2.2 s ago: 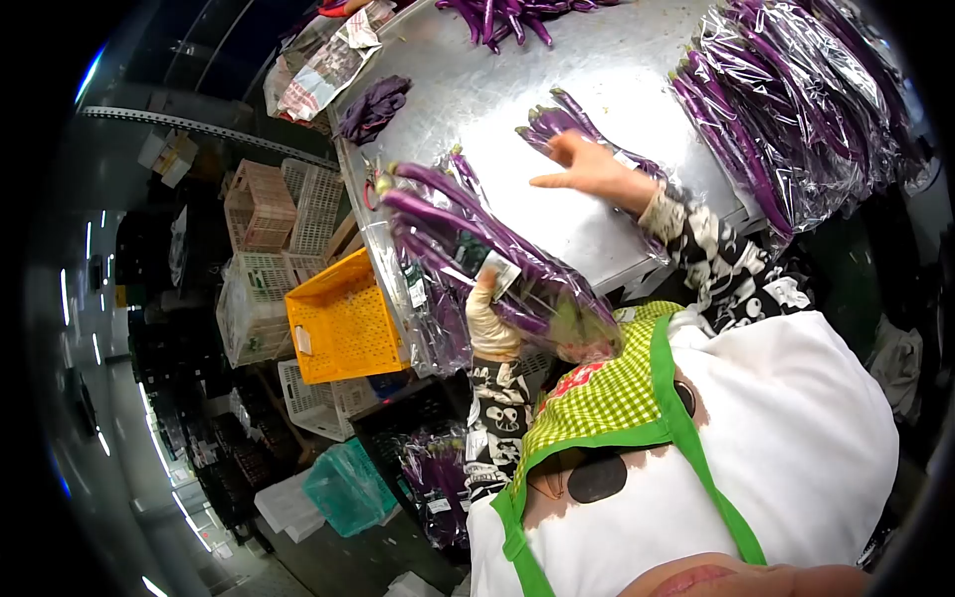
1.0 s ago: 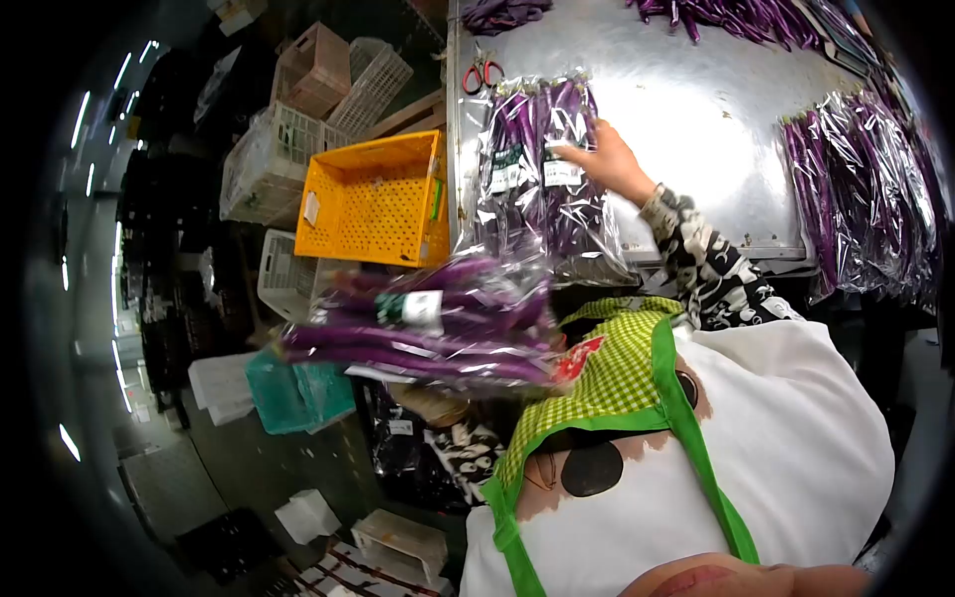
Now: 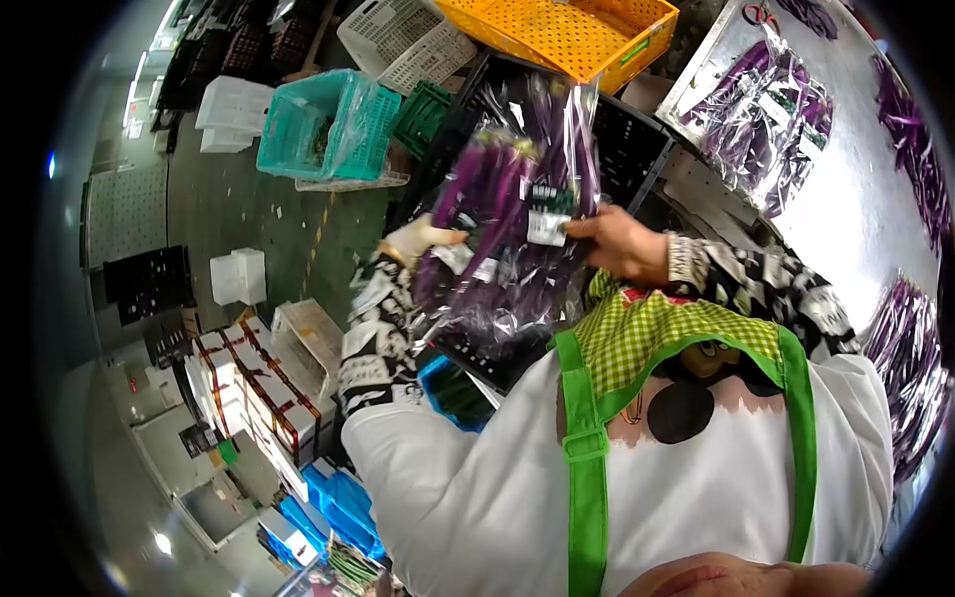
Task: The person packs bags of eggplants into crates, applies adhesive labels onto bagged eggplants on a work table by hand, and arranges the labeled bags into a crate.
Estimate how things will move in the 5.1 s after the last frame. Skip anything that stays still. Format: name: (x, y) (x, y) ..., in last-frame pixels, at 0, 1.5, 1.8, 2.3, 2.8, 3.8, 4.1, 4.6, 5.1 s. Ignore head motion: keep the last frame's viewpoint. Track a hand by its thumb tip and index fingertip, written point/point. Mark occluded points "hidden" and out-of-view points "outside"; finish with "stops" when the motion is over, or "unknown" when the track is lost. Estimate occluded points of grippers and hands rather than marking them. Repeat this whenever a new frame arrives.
bunch of bagged eggplants: (475, 231) (656, 127) (769, 89) (769, 89) (769, 89) hidden hidden hidden hidden
labeled bag of eggplants: (549, 209) (556, 265) stops
labeled bag of eggplants: (742, 107) (756, 106) (752, 103) (741, 94) (776, 112) (501, 210) (499, 204) (487, 232) (460, 222)
labeled bag of eggplants: (788, 146) (788, 146) (788, 146) (792, 143) (797, 178) (806, 126) (742, 38) (554, 91) (539, 109)
left hand: (461, 238)/(470, 226) (612, 178)/(597, 136) (724, 93)/(713, 62) (738, 58)/(720, 47) (793, 115)/(754, 91) (533, 217)/(501, 194) (527, 215)/(497, 190) (498, 230)/(473, 220) (461, 246)/(430, 240)
right hand: (566, 223)/(560, 215) (772, 88)/(781, 121) (768, 95)/(785, 110) (832, 128)/(821, 131) (828, 145)/(819, 143) (826, 104)/(814, 100) (753, 50)/(751, 21) (578, 131)/(574, 86) (585, 142)/(573, 107)

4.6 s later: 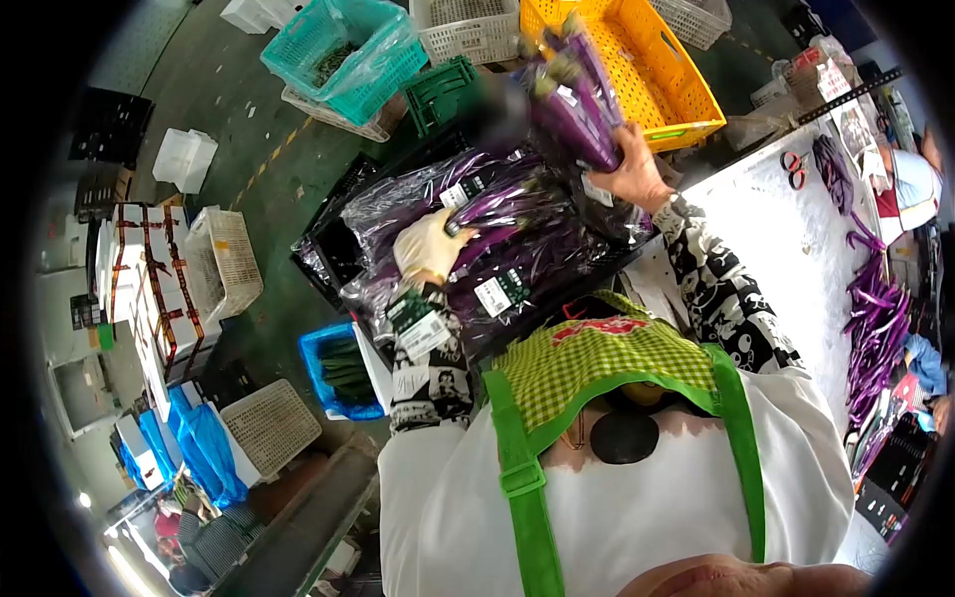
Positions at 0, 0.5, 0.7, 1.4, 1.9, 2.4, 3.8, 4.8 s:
labeled bag of eggplants: (463, 227) (447, 208) (426, 189) (276, 198) (406, 151) (507, 144) (643, 100) (281, 346)
labeled bag of eggplants: (582, 131) (556, 138) (552, 132) (541, 83) (579, 116) (566, 138) (542, 156) (547, 152)
left hand: (477, 230)/(456, 210) (439, 230)/(411, 212) (417, 221)/(388, 208) (294, 274)/(260, 283) (388, 217)/(365, 215) (471, 127)/(483, 148) (570, 171)/(577, 184) (318, 360)/(296, 349)
right hand: (589, 175)/(604, 137) (585, 186)/(587, 151) (577, 179)/(580, 149) (544, 88)/(536, 81) (557, 177)/(551, 173) (550, 118)/(552, 87) (677, 91)/(672, 63) (503, 214)/(488, 191)

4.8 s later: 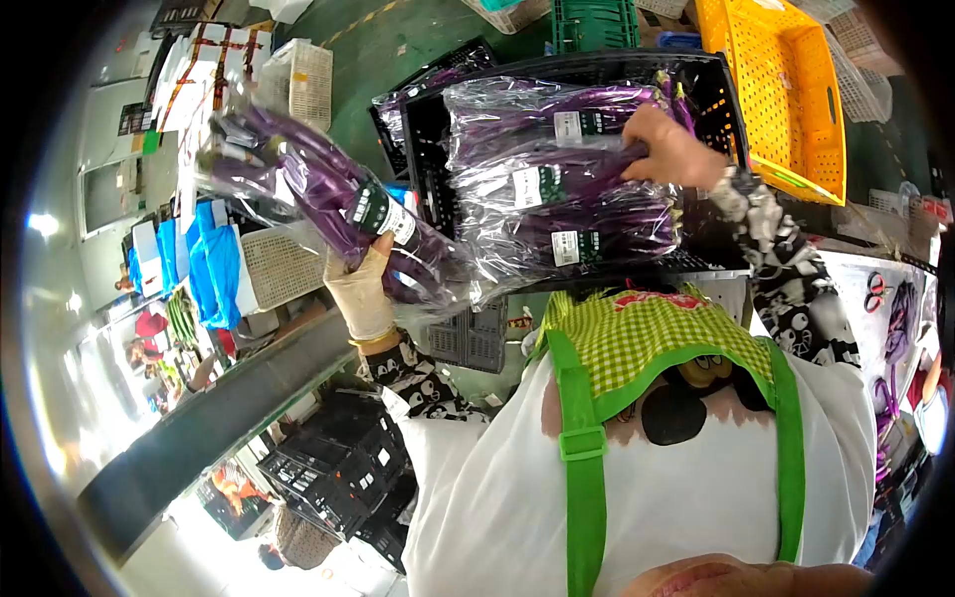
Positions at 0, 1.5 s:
labeled bag of eggplants: (351, 209) (577, 125)
left hand: (386, 237)/(366, 217) (519, 158)/(479, 129)
right hand: (631, 174)/(628, 145) (702, 177)/(722, 131)

